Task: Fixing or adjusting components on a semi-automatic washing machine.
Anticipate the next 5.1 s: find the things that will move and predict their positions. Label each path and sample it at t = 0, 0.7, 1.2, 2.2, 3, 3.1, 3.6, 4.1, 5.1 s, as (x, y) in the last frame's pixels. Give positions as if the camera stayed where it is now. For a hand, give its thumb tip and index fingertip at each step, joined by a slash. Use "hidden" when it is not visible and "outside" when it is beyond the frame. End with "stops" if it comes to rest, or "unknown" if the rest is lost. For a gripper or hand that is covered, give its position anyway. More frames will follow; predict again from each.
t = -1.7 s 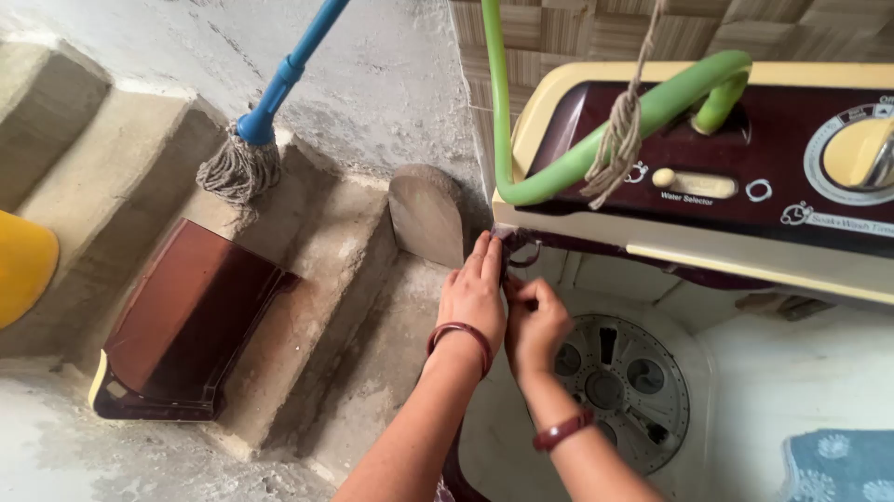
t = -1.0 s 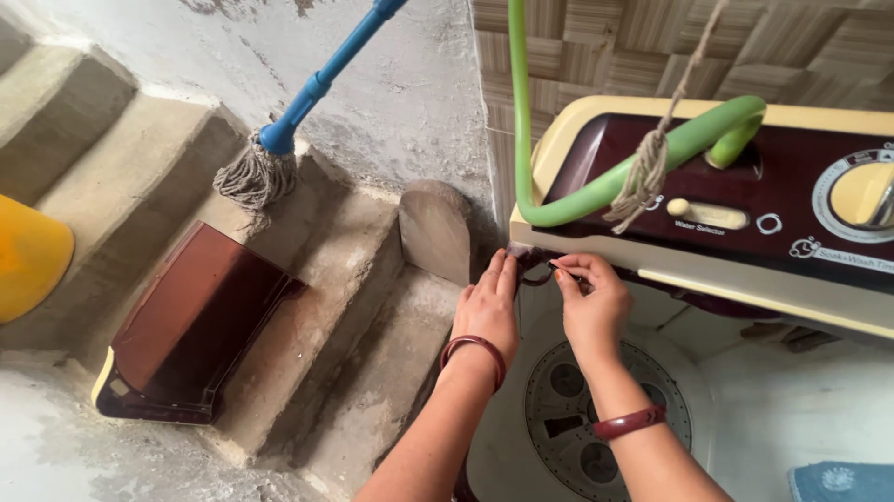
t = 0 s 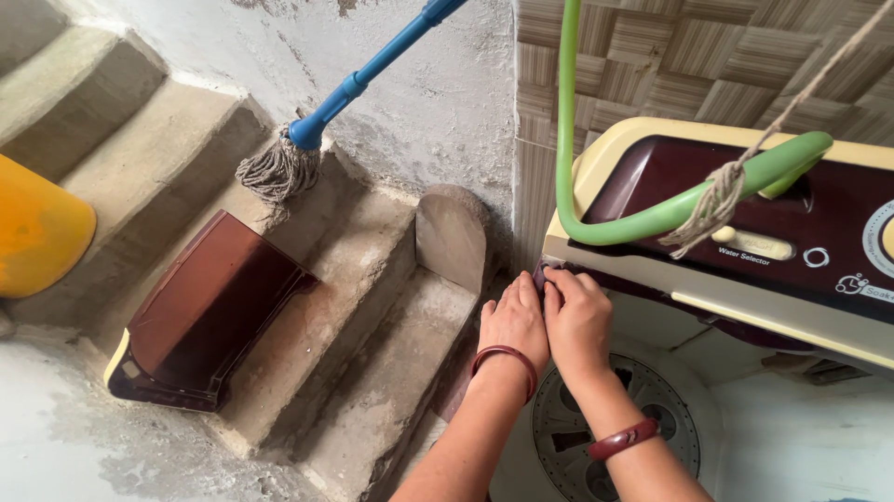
right hand: (550, 282)/(549, 271) (547, 289)/(550, 285) (546, 284)/(550, 282) (536, 280)/(541, 278) (547, 288)/(550, 287) (549, 288)/(552, 287) (533, 280)/(538, 280) (534, 278)/(538, 279) (544, 263)/(549, 263)

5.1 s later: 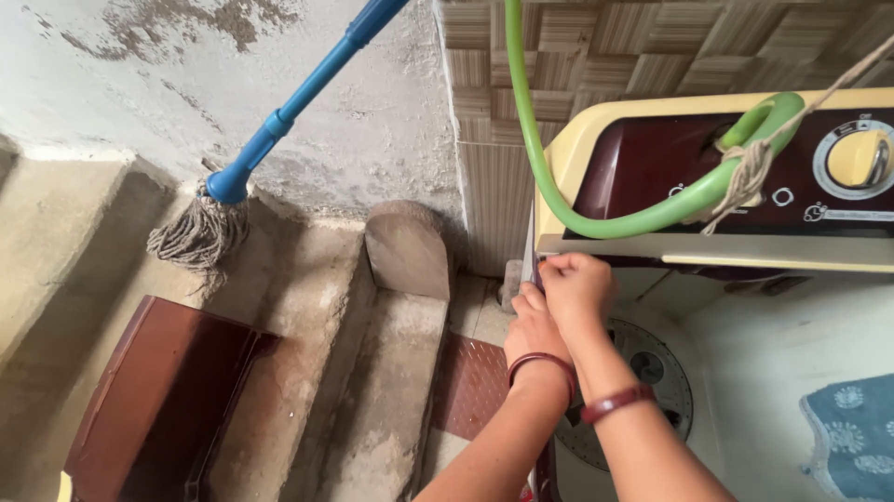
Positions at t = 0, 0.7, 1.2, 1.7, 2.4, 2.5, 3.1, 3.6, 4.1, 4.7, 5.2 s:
right hand: (547, 265)/(550, 264) (546, 270)/(550, 265) (548, 261)/(552, 256) (562, 278)/(568, 274) (554, 258)/(556, 257) (556, 268)/(560, 267) (557, 263)/(560, 263) (554, 270)/(556, 269) (554, 271)/(555, 270) (571, 279)/(573, 276) (558, 276)/(558, 276)

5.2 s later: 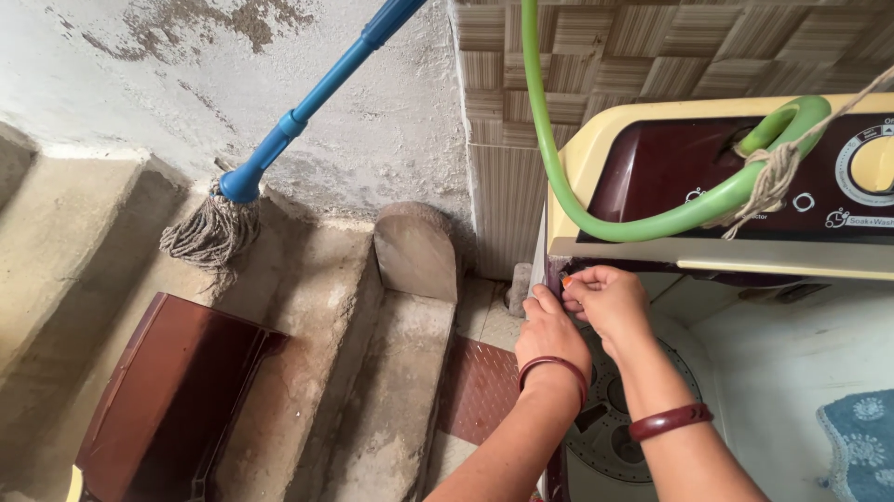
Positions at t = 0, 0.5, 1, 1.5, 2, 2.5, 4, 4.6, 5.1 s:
small dark metal bit: (563, 276) (559, 271) hidden hidden hidden hidden (566, 259) (552, 256) (553, 255)
right hand: (569, 282)/(569, 281) (564, 274)/(564, 287) (559, 264)/(559, 273) (557, 263)/(558, 278) (560, 266)/(557, 277) (556, 255)/(555, 266) (576, 262)/(578, 271) (559, 259)/(562, 264) (563, 260)/(563, 263)

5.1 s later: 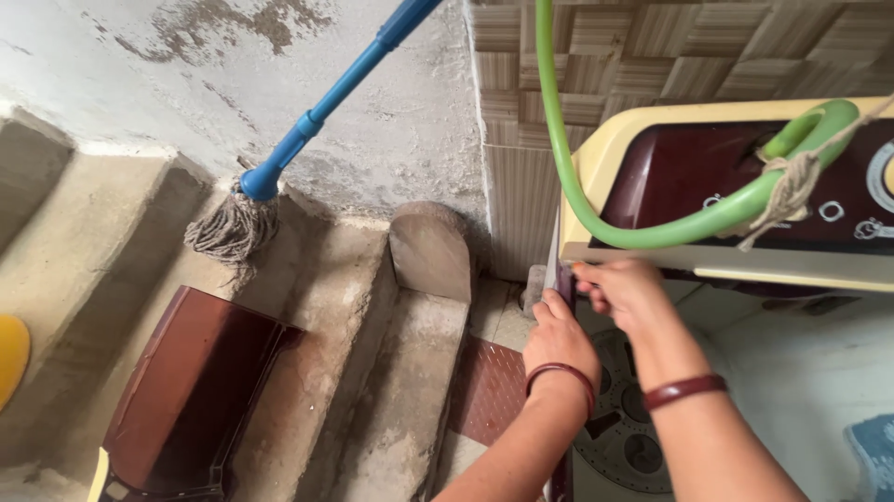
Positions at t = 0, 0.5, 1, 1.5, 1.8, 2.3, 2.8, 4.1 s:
small dark metal bit: (567, 264) (566, 260) (660, 344) (710, 348) (704, 306) (752, 263) (717, 255) (719, 250)
left hand: (567, 330)/(544, 293) (570, 328)/(546, 293) (569, 338)/(546, 295) (586, 335)/(553, 313) (580, 310)/(553, 305) (581, 307)/(554, 303) (577, 314)/(570, 260) (578, 322)/(577, 263)
right hand: (577, 269)/(578, 272) (573, 260)/(576, 271) (674, 349)/(663, 350) (726, 352)/(708, 342) (718, 312)/(714, 298) (764, 270)/(773, 266) (723, 263)/(739, 264) (731, 258)/(748, 265)

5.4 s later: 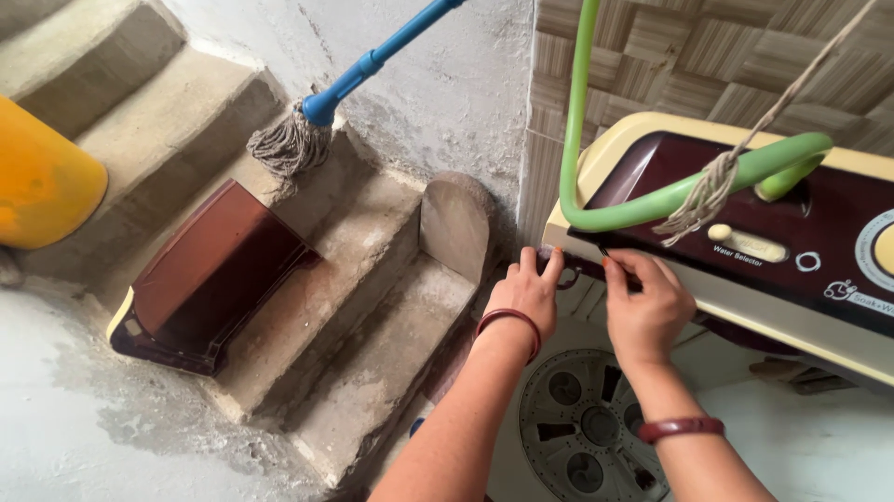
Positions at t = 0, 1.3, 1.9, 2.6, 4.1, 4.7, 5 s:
small dark metal bit: (602, 250) (572, 236) (696, 269) (763, 251) (728, 324) stops
right hand: (608, 259)/(615, 255) (581, 244)/(588, 242) (702, 278)/(709, 280) (764, 256)/(772, 255) (738, 333)/(743, 331) (735, 342)/(739, 338) (731, 332)/(734, 332)

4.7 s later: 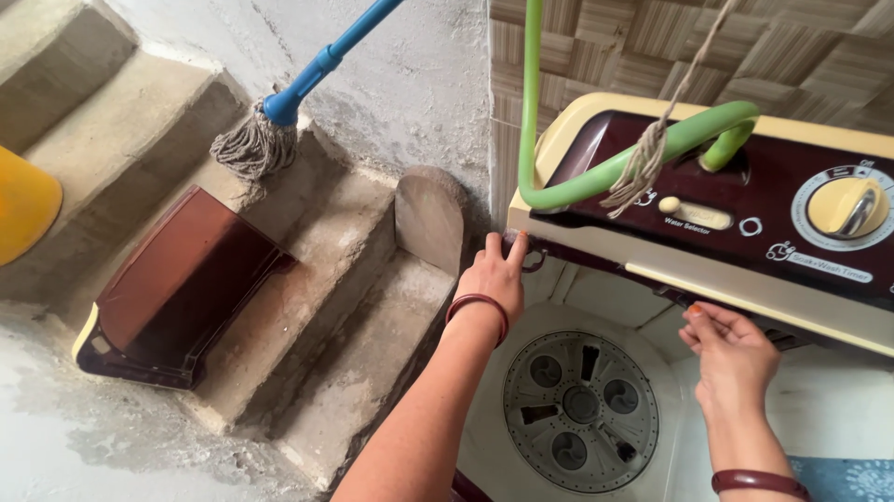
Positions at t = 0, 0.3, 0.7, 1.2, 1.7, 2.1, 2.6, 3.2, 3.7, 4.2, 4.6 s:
small dark metal bit: (689, 301) (684, 297) (682, 295) (683, 293) (693, 319) (718, 310) (678, 307) (645, 302) (658, 296) (652, 302) (614, 275)
right hand: (695, 312)/(698, 308) (691, 303)/(694, 303) (691, 297)/(693, 297) (692, 299)/(692, 300) (697, 329)/(700, 328) (713, 319)/(722, 318) (677, 310)/(680, 313) (645, 312)/(649, 308) (658, 294)/(657, 298) (651, 304)/(646, 306) (621, 282)/(624, 283)

